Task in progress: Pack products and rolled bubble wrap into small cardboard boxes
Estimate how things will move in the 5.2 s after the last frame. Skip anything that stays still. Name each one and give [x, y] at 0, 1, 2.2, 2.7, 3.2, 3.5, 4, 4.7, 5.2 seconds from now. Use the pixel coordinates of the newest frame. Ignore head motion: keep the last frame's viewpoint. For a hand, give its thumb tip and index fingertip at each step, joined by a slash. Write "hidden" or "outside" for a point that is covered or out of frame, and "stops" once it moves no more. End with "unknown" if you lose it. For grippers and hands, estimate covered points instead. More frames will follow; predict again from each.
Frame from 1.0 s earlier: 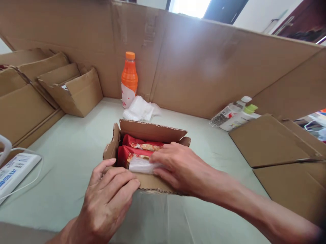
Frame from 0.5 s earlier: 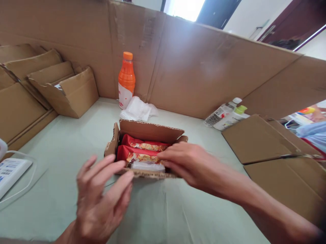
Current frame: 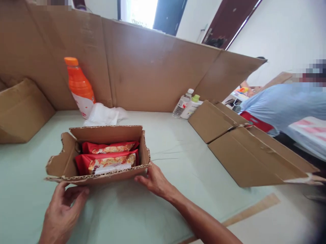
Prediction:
small cardboard box with red snack packs: [99, 156] [201, 124] [194, 121] stops
small cardboard box with white carton: [21, 112] [21, 112] [21, 112] [17, 108] [52, 169] [67, 184] [145, 161] [139, 139] [137, 142]
bubble wrap piece: hidden hidden hidden hidden hidden hidden [98, 112] [98, 112] [83, 111]
left hand: [90, 188]/[80, 181] [190, 139]/[187, 128] [114, 199]/[120, 190] outside outside [26, 239]/[11, 211] [109, 208]/[86, 176] [82, 138]/[88, 131] [75, 117]/[76, 112]
right hand: [136, 178]/[137, 161] [201, 147]/[206, 141] [130, 218]/[119, 213] unknown

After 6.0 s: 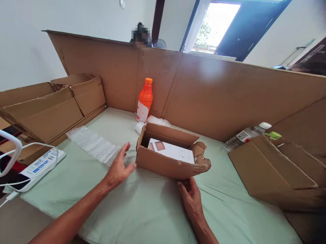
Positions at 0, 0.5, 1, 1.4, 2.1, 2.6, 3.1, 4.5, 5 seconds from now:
small cardboard box with white carton: [171, 154] [167, 144] [164, 145] stops
bubble wrap piece: [94, 144] [94, 144] [111, 162] [117, 186] [115, 184] [115, 195] [111, 207] [126, 227] [160, 131]
left hand: [134, 165]/[129, 145] [140, 161]/[137, 142] [121, 182]/[127, 173] [115, 206]/[112, 181] [110, 221]/[115, 206] [106, 218]/[113, 204] [105, 225]/[113, 208] [128, 219]/[122, 187] [143, 156]/[133, 137]
right hand: [178, 180]/[179, 175] [175, 171]/[177, 162] [172, 197]/[172, 182] [135, 204]/[133, 187] [132, 202]/[132, 181] [129, 216]/[124, 206] [126, 224]/[120, 212] [136, 233]/[133, 225] [170, 131]/[169, 128]

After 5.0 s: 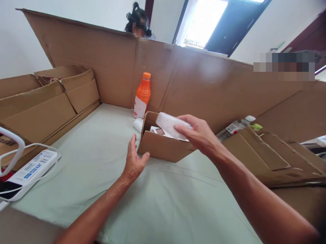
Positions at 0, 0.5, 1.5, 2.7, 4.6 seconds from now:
small cardboard box with white carton: [167, 141] [164, 139] [165, 140] outside outside
small cardboard box with red and brown snack bags: [33, 110] [33, 110] hidden hidden [141, 161]
bubble wrap piece: [172, 126] [146, 119] [146, 132] hidden hidden
left hand: [147, 152]/[135, 134] [147, 156]/[139, 137] [145, 152]/[137, 138] [212, 231]/[216, 213] [117, 179]/[130, 180]
right hand: [175, 126]/[173, 123] [144, 128]/[148, 129] [180, 158]/[181, 150] outside [179, 212]/[176, 195]

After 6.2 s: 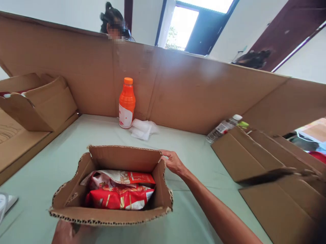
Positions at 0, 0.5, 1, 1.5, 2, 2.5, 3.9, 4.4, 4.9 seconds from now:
small cardboard box with red and brown snack bags: [117, 188] [110, 183] [110, 183] [112, 183] [117, 186] [145, 145] stops
bubble wrap piece: hidden [173, 160] [172, 157] [176, 146] [187, 188] [187, 188] outside outside outside
left hand: [91, 209]/[87, 203] [89, 208]/[83, 201] [90, 209]/[83, 197] [89, 208]/[84, 194] [91, 209]/[86, 196] [119, 163]/[111, 150] outside outside outside/[154, 242]
right hand: [159, 155]/[158, 158] [185, 166]/[184, 166] [175, 163]/[170, 156] [176, 160]/[171, 158] [156, 237]/[155, 195] [170, 171]/[166, 158] outside outside outside

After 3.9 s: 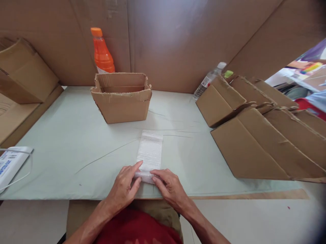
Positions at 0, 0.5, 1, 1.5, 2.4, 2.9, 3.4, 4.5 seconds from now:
small cardboard box with red and brown snack bags: [122, 99] [122, 99] [122, 99] [122, 99] [127, 95] [125, 109] [116, 135] [169, 116]
bubble wrap piece: [149, 157] [149, 164] [149, 161] [141, 162] [166, 137] [177, 89] [119, 129] [174, 113]
left hand: [137, 177]/[143, 161] [136, 180]/[143, 164] [135, 173]/[134, 156] [134, 166]/[128, 152] [110, 98]/[116, 87] [106, 120]/[115, 123] [101, 160]/[113, 155] [149, 128]/[138, 113]
right hand: [156, 176]/[150, 172] [154, 178]/[149, 172] [153, 170]/[149, 163] [149, 171]/[144, 165] [171, 141]/[169, 141] [171, 91]/[172, 89] [131, 132]/[131, 135] [175, 144]/[188, 126]

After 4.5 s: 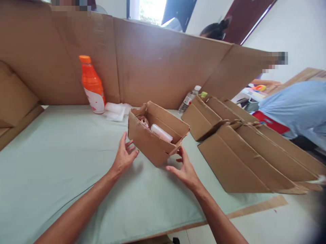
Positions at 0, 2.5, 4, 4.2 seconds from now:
small cardboard box with red and brown snack bags: [157, 136] [188, 118] stops
small cardboard box with white snack bags: [14, 98] [35, 139] [100, 132] [96, 129]
bubble wrap piece: [114, 114] [114, 114] [148, 102] [154, 136]
left hand: [139, 149]/[126, 132] [18, 164]/[28, 143] [87, 152]/[76, 147] [87, 150]/[75, 142]
right hand: [166, 164]/[176, 144] [139, 166]/[137, 158] [154, 105]/[155, 104] [159, 134]/[158, 133]

